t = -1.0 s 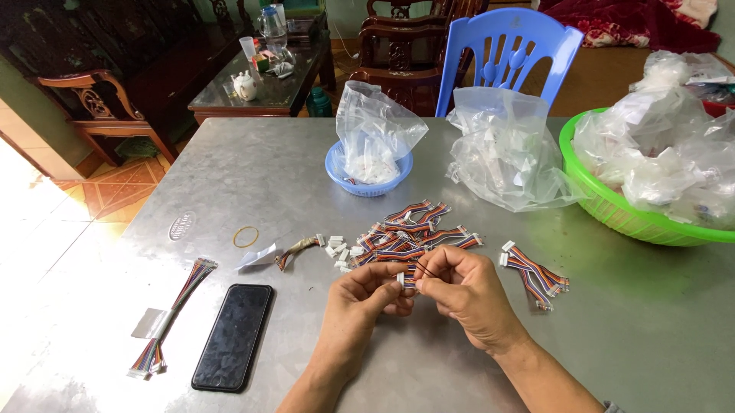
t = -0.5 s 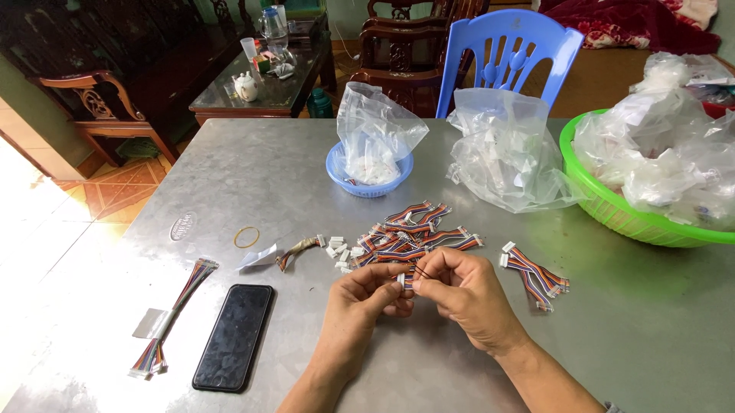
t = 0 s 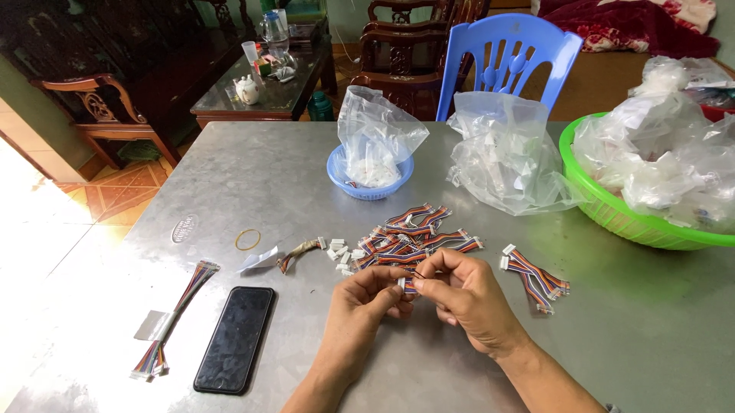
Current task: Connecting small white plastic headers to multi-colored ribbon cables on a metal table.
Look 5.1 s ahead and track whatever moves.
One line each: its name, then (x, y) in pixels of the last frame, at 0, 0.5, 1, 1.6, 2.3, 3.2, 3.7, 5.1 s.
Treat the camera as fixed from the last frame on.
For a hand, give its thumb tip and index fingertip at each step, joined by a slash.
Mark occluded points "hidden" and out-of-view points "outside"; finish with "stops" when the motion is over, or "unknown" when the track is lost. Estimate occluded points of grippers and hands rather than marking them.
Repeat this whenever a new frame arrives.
multi-colored ribbon cable with white header: (410, 283) (410, 283) (411, 282) (409, 283) (407, 286) (410, 288) (406, 287) (400, 272)
left hand: (401, 288)/(409, 275) (403, 283)/(409, 277) (400, 285)/(409, 272) (400, 285)/(411, 274) (407, 285)/(407, 278) (406, 283)/(410, 275) (398, 286)/(406, 272) (390, 295)/(387, 288)
right hand: (415, 282)/(424, 284) (416, 283)/(424, 287) (418, 284)/(430, 290) (414, 286)/(422, 291) (415, 287)/(422, 291) (417, 292)/(428, 298) (412, 286)/(415, 292) (422, 257)/(424, 256)

